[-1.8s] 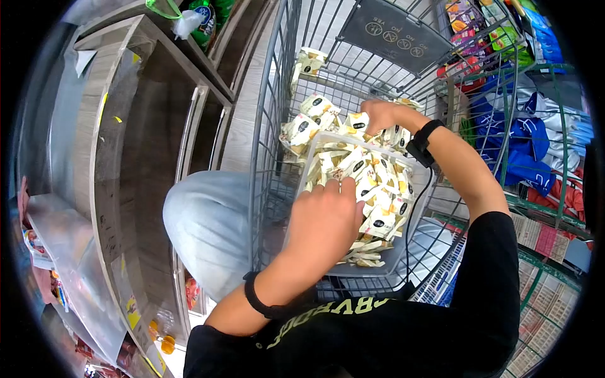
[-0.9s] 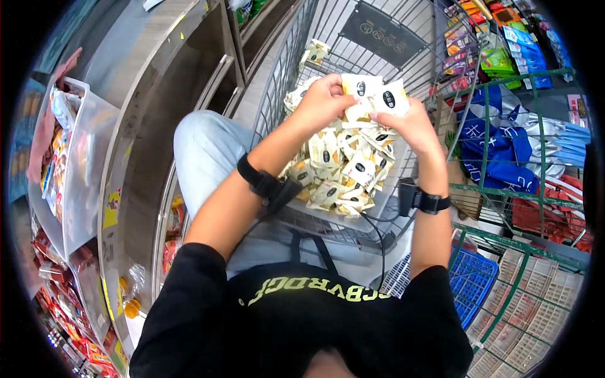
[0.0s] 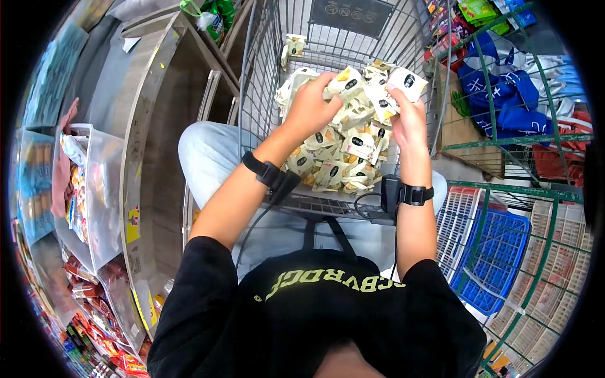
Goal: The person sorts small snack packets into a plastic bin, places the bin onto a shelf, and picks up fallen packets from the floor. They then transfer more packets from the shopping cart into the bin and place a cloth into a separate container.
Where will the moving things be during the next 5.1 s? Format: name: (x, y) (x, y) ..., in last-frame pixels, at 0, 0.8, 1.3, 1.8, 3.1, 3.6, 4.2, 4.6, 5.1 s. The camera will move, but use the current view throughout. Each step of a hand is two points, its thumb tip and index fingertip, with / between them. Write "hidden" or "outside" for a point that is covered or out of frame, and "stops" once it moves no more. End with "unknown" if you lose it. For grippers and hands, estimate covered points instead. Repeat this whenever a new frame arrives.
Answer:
clear plastic bin of snack packets: (338, 140) (338, 140) (338, 134) (335, 125) (335, 126) (340, 132) (337, 140) stops
bunch of cream snack packets: (383, 93) (376, 100) (343, 101) hidden hidden hidden hidden hidden hidden
bunch of cream snack packets: (380, 69) (380, 69) (380, 69) (374, 82) (377, 80) (360, 56) (362, 86) (359, 88) (384, 90)
left hand: (339, 96)/(340, 79) (339, 120)/(348, 124) (321, 96)/(321, 92) (328, 100)/(325, 95) (331, 104)/(324, 99) (327, 96)/(322, 90) (335, 72)/(349, 71) (334, 82)/(336, 71) (331, 85)/(333, 71)
right hand: (388, 85)/(389, 77) (383, 98)/(379, 81) (358, 108)/(358, 102) (372, 73)/(357, 67) (385, 94)/(366, 87) (361, 56)/(361, 43) (374, 78)/(358, 70) (381, 79)/(363, 73) (401, 82)/(387, 75)

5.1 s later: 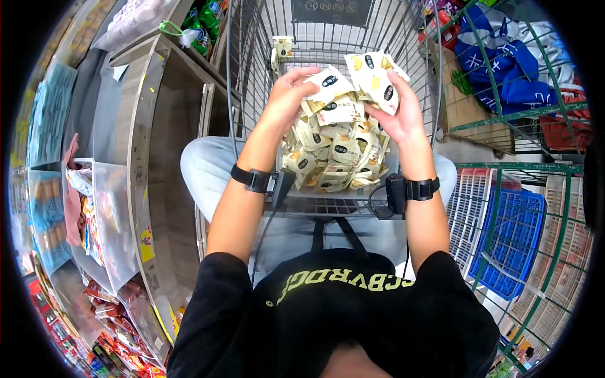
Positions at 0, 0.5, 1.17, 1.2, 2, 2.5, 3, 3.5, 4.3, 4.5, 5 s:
clear plastic bin of snack packets: (337, 140) (337, 140) (337, 140) (337, 140) (337, 140) (337, 140) (338, 131) (337, 128) (334, 127) (328, 128) (325, 125)
bunch of cream snack packets: (374, 80) (379, 80) (383, 79) (382, 79) (353, 93) (343, 112) (346, 100) hidden hidden hidden hidden
cream snack packet with black oval label: (327, 85) (329, 159) (339, 155) (345, 150) hidden hidden hidden hidden hidden hidden hidden
left hand: (318, 84)/(319, 69) (320, 155)/(321, 141) (325, 150)/(315, 143) (333, 148)/(322, 142) (325, 70)/(327, 72) (303, 121)/(300, 119) (343, 87)/(335, 86) (333, 109)/(323, 107) (320, 85)/(316, 74) (326, 84)/(321, 76) (328, 86)/(321, 81)
right hand: (391, 70)/(376, 64) (395, 70)/(381, 64) (393, 71)/(379, 65) (394, 71)/(379, 66) (353, 105)/(352, 82) (359, 117)/(359, 100) (382, 111)/(373, 98) (357, 77)/(346, 66) (323, 89)/(304, 83) (315, 90)/(297, 83) (296, 50)/(294, 43)

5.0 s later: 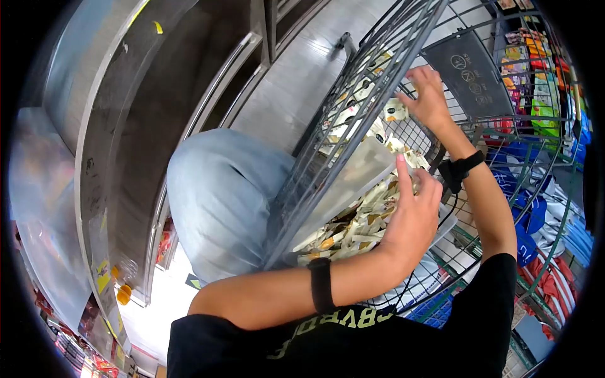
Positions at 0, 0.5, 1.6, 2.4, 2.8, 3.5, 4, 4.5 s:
clear plastic bin of snack packets: (371, 208) (367, 208) (369, 213) (384, 214) stops
left hand: (421, 212)/(417, 190) (421, 213)/(415, 192) (425, 213)/(419, 192) (424, 210)/(427, 185) (423, 206)/(426, 181) (425, 207)/(427, 182) (425, 207)/(427, 181) (422, 202)/(424, 177)
right hand: (401, 90)/(406, 80) (352, 138)/(350, 158) (370, 149)/(365, 163) (399, 153)/(390, 159) (412, 150)/(406, 165) (396, 176)/(396, 185) (398, 173)/(401, 181) (415, 166)/(416, 163)

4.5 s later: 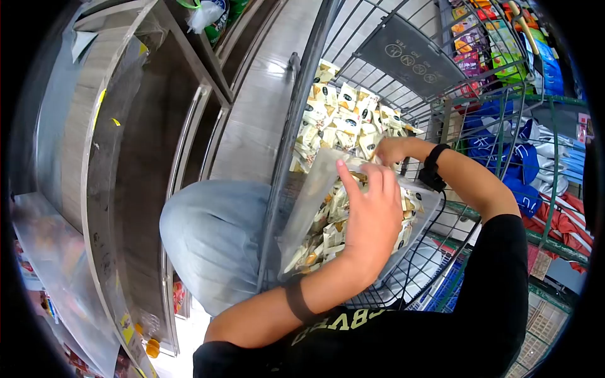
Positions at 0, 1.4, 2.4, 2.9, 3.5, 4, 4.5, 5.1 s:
clear plastic bin of snack packets: (357, 219) (353, 212) (367, 232) (361, 222) (470, 289) (325, 334) (255, 194) (260, 183)
left hand: (384, 199)/(381, 174) (374, 184)/(361, 151) (362, 203)/(328, 161) (320, 204)/(296, 185) (435, 327)/(420, 278) unknown
right hand: (386, 162)/(387, 159) (360, 141)/(336, 100) (436, 196)/(430, 179) (418, 217)/(420, 193) (545, 263)/(536, 231) (533, 339)/(540, 262) (487, 245)/(471, 214) (372, 175)/(386, 152)

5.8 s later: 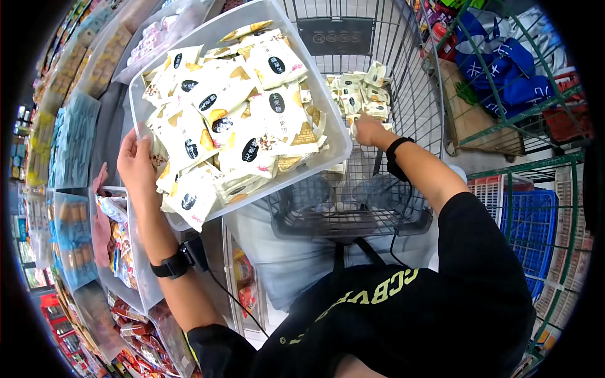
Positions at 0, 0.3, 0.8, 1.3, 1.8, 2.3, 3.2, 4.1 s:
clear plastic bin of snack packets: (236, 113) (237, 113) (236, 113) (237, 113) (232, 117) (323, 139) (349, 166) (343, 156)
left hand: (147, 135)/(145, 124) (146, 135)/(144, 125) (147, 135)/(146, 124) (146, 136)/(144, 125) (148, 135)/(147, 124) (203, 109)/(205, 98) (299, 161)/(295, 149) (333, 111)/(327, 114)
right hand: (359, 123)/(356, 105) (333, 180)/(337, 184) (334, 154)/(327, 151) (343, 145)/(341, 129) (315, 49)/(305, 62) (415, 76)/(404, 69) (393, 156)/(398, 148) (363, 99)/(368, 94)

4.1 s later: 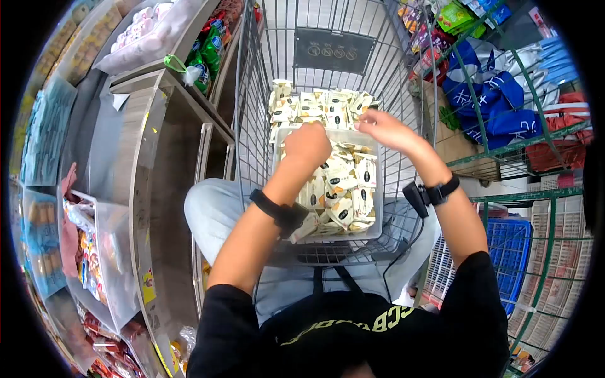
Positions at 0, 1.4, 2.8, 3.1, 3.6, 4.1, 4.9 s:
clear plastic bin of snack packets: (329, 184) (310, 166) (329, 191) stops
bunch of cream snack packets: (352, 110) (338, 115) (351, 148) (349, 148) (353, 142) (351, 142) (338, 154)
left hand: (322, 134)/(314, 134) (321, 148)/(318, 147) (324, 127)/(332, 128) (325, 128)/(331, 126) (317, 122)/(330, 119) (309, 121)/(327, 119) (307, 112)/(325, 119)
right hand: (356, 125)/(360, 119) (341, 123)/(326, 112) (362, 132)/(357, 122) (359, 139)/(352, 129) (374, 126)/(360, 120) (372, 128)/(360, 123) (343, 165)/(337, 150)

